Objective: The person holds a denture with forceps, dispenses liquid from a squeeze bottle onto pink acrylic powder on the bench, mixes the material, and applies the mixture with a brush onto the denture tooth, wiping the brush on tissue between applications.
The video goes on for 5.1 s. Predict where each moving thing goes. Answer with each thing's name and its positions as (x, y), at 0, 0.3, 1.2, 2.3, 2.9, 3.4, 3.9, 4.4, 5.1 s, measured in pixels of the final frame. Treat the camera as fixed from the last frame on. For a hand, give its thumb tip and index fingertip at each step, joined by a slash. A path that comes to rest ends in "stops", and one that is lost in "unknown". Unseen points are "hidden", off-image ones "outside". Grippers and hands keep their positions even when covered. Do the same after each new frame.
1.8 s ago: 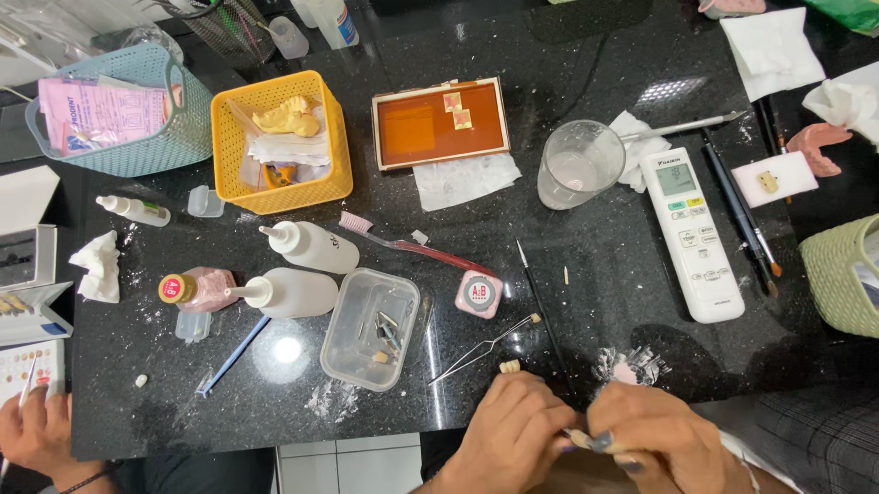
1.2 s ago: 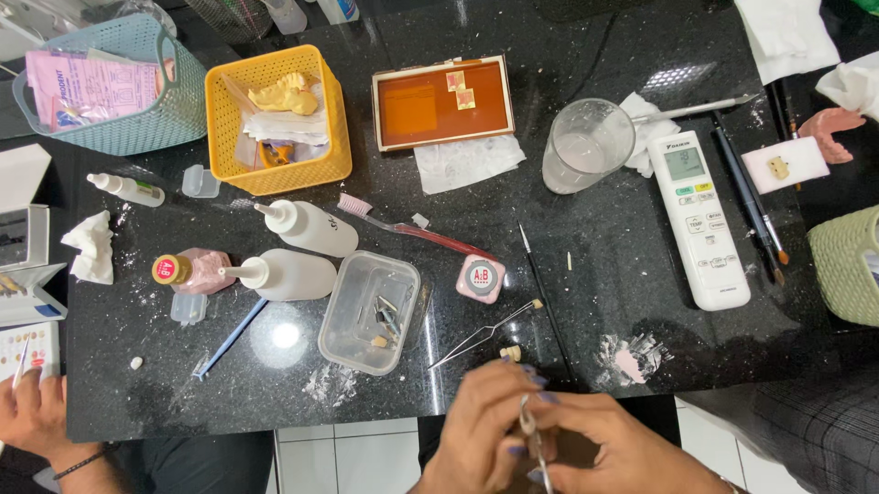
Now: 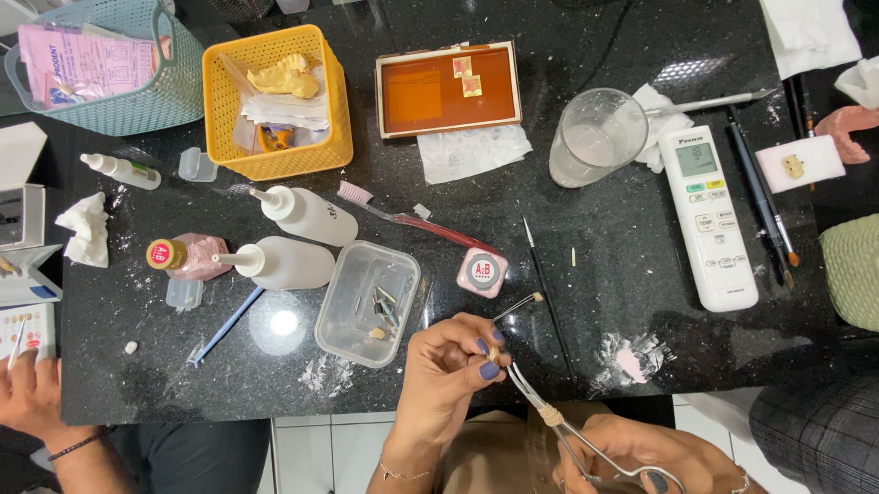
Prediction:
metal locking forceps: (563, 427) (557, 411) (593, 305) (572, 311) (572, 310) (563, 301) (592, 309) (575, 316) (571, 315)
small denture teeth piece: (492, 353) (486, 345) (510, 259) (508, 268) (501, 278) (491, 260) (494, 255) (499, 250) (508, 261)
left hand: (493, 368)/(481, 350) (483, 357)/(486, 332) (509, 272)/(511, 241) (488, 261)/(500, 246) (485, 263)/(501, 260) (488, 259)/(503, 241) (492, 257)/(497, 231) (487, 254)/(499, 229) (494, 270)/(501, 246)
right hand: (642, 456)/(578, 482) (639, 447)/(598, 482) (704, 355)/(642, 385) (697, 317)/(631, 382) (691, 313)/(641, 379) (663, 312)/(633, 370) (695, 335)/(633, 379) (666, 341)/(621, 386) (664, 335)/(627, 381)

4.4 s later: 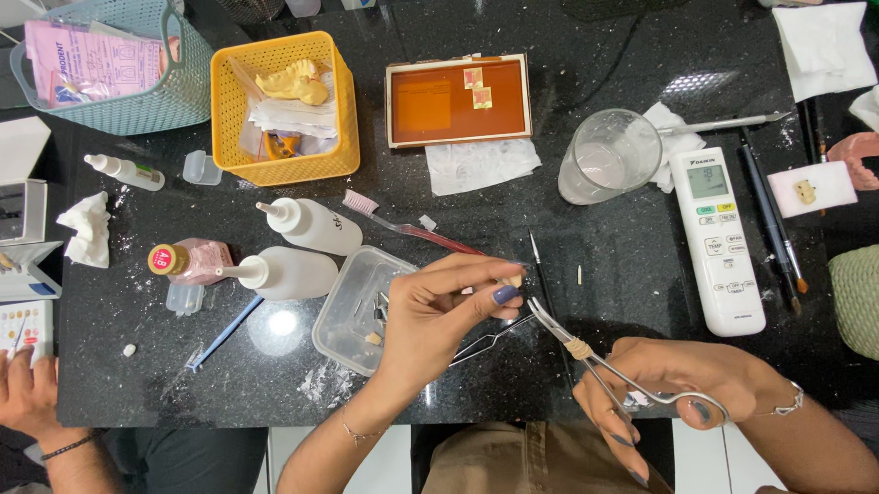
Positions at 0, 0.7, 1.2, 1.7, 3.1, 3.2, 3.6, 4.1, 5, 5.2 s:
metal locking forceps: (592, 362) (586, 359) (589, 359) (589, 350) (587, 355) (580, 353) (585, 347) (554, 335) stops
left hand: (501, 290)/(514, 266) (508, 307)/(516, 282) (505, 309)/(518, 278) (497, 289)/(507, 259) (502, 315)/(515, 289) (503, 312)/(515, 279) (496, 304)/(514, 277) (489, 291)/(498, 266) stops
right hand: (690, 404)/(638, 437) (686, 393)/(643, 429) (687, 401)/(648, 432) (700, 367)/(648, 427) (688, 384)/(650, 425) (677, 393)/(642, 429) (685, 385)/(640, 418) (566, 397)/(567, 346) (562, 401)/(568, 355) (562, 401)/(567, 355)

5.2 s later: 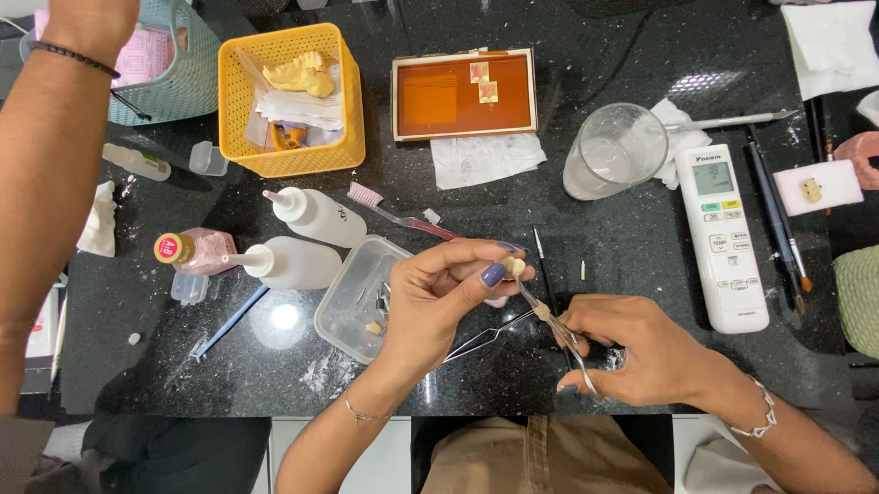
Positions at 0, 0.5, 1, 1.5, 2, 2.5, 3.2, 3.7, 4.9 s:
metal locking forceps: (555, 325) (557, 329) (556, 331) (567, 380) (559, 469) (519, 405) (520, 381) (523, 378) (480, 428)
small denture teeth piece: (514, 268) (515, 271) (516, 272) (524, 310) (538, 442) (521, 326) (545, 298) (557, 302) (475, 368)
left hand: (492, 273)/(503, 252) (495, 276)/(504, 256) (496, 279)/(505, 258) (544, 378)/(569, 355) (548, 470)/(557, 468) (520, 394)/(515, 372) (529, 359)/(549, 326) (532, 359)/(550, 326) (483, 418)/(475, 410)
right hand: (563, 390)/(570, 345) (565, 396)/(567, 350) (564, 394)/(571, 355) (623, 467)/(571, 444) outside (579, 406)/(544, 386) (594, 362)/(580, 357) (591, 363)/(575, 356) (566, 324)/(556, 293)

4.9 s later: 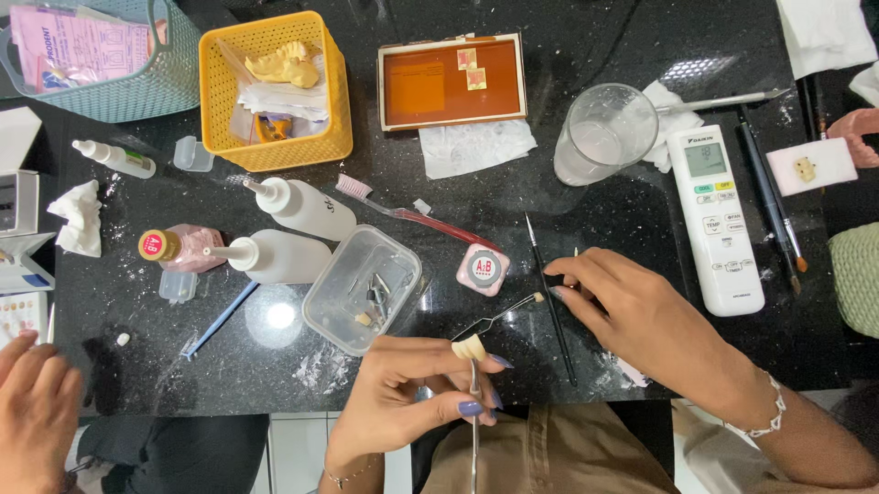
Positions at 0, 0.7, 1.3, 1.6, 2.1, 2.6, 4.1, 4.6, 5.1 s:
metal locking forceps: (475, 409) (485, 431) (481, 431) (481, 435) (486, 428) (491, 420) (581, 295) (557, 278) (561, 281)
small denture teeth piece: (468, 349) (484, 357) (479, 357) (479, 359) (486, 354) (480, 343) (531, 237) (512, 239) (513, 243)
thin black brush: (551, 302) (560, 323) (698, 327) (685, 335) (580, 298) (539, 301) stops
left hand: (477, 398)/(470, 391) (489, 405)/(502, 381) (488, 410)/(500, 368) (490, 416)/(501, 373) (490, 407)/(503, 366) (493, 400)/(501, 355) (468, 354)/(453, 321) (460, 363)/(461, 342) (459, 378)/(459, 359)
right hand: (561, 302)/(550, 270) (591, 289)/(582, 285) (679, 328)/(645, 309) (672, 343)/(661, 332) (600, 325)/(561, 281) (682, 322)/(674, 283) (571, 369)/(600, 275) (572, 352)/(584, 266) (579, 343)/(583, 276)

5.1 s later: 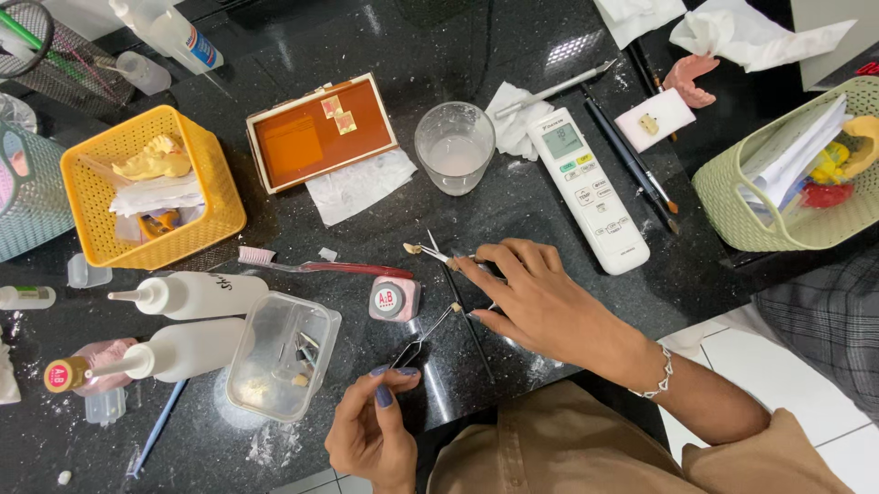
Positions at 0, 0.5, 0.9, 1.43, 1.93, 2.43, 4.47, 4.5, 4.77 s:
metal locking forceps: (464, 269) (454, 249) stops
small denture teeth piece: (412, 248) (401, 228) stops
left hand: (380, 387)/(376, 370) (386, 427)/(407, 403) (395, 433)/(415, 420) (423, 383)/(414, 346) (410, 353)/(368, 312) (403, 363)/(335, 331) outside outside (311, 484)/(324, 470)
right hand: (479, 321)/(459, 260) (509, 405)/(480, 364) (510, 405)/(486, 364) (525, 325)/(515, 294) (467, 284)/(451, 253) (479, 293)/(459, 262) (472, 301)/(444, 285) (475, 298)/(446, 282) (465, 354)/(442, 352)

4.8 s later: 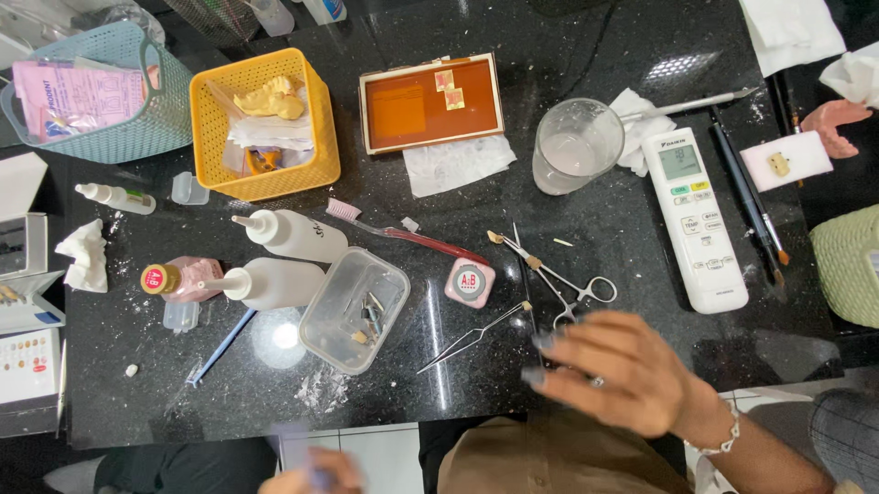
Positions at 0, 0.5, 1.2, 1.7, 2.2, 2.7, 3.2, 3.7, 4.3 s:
thin black brush: (529, 299) (529, 299) (529, 299) (533, 267) stops
purple mixing spatula: (299, 456) (535, 407) (581, 322) (544, 260) (683, 284) (705, 310) (708, 317) (716, 322) (706, 355)
white squeeze bottle with long nozzle: (276, 283) (276, 283) (276, 283) (276, 283) (276, 283) (209, 318) (233, 247) (245, 243) (245, 243)
white squeeze bottle with black writing: (298, 235) (298, 235) (298, 235) (298, 235) (298, 235) (298, 235) (298, 235) (294, 238) (533, 418)
left hand: (348, 458)/(361, 448) (419, 442)/(433, 412) (528, 440)/(545, 414) (532, 398)/(555, 364) (288, 321)/(188, 313) (240, 320)/(190, 302) (269, 266)/(210, 239) (306, 241)/(273, 271) (564, 417)/(583, 369)
right hand: (550, 384)/(532, 379) (612, 400)/(591, 371) (604, 350)/(607, 317) (563, 293)/(574, 271) (693, 321)/(674, 324) (725, 344)/(699, 337) (728, 355)/(703, 345) (732, 350)/(711, 322) (723, 391)/(717, 362)

